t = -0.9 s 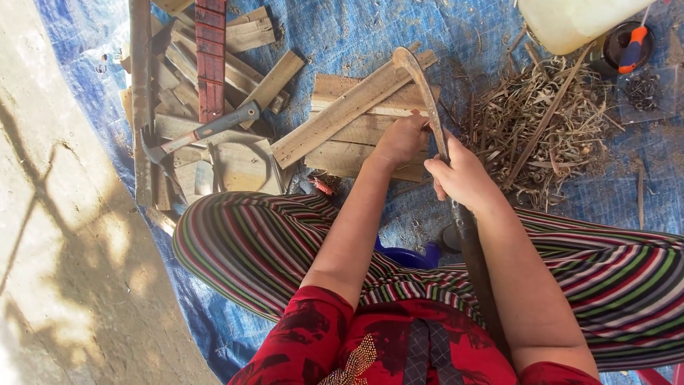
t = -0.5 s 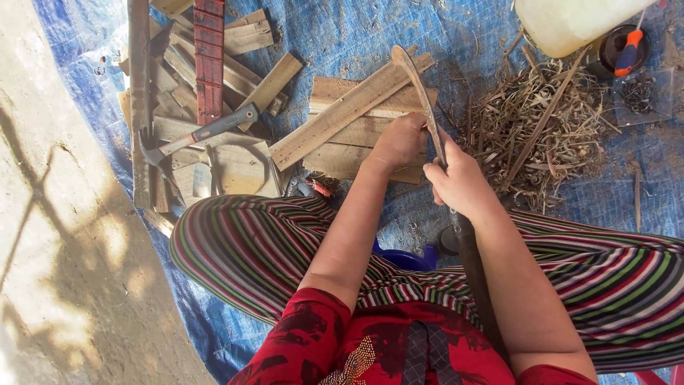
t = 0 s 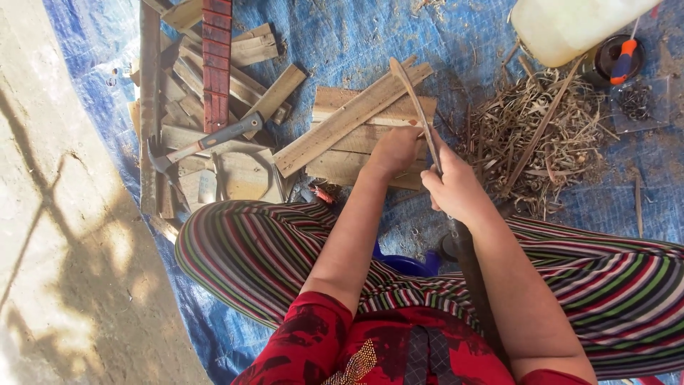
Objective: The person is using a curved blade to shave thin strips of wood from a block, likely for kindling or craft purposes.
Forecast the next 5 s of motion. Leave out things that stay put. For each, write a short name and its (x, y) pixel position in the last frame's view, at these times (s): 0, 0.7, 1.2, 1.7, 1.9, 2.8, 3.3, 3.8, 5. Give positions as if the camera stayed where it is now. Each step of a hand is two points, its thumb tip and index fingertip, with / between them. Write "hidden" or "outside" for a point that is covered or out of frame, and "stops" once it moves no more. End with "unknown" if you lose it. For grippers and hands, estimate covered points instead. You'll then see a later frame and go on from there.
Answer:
curved blade with long dark handle: (447, 196) (442, 195) (440, 188) (446, 186) (451, 188) (473, 194) (456, 193) (446, 196) (443, 191)
thin wooden stick: (421, 136) (412, 143) (413, 139) (429, 128) (436, 127) (417, 100) (424, 127) (417, 127) (416, 129)
left hand: (418, 137)/(422, 139) (400, 149)/(402, 132) (408, 158)/(409, 131) (421, 127)/(414, 130) (424, 125)/(415, 132) (422, 109)/(420, 109) (417, 118)/(421, 113) (415, 129)/(416, 132) (420, 137)/(412, 135)
right hand: (427, 171)/(431, 132) (428, 170)/(436, 137) (424, 172)/(432, 141) (430, 163)/(434, 133) (436, 164)/(428, 134) (450, 167)/(449, 151) (434, 175)/(436, 142) (424, 173)/(433, 137) (423, 166)/(431, 136)

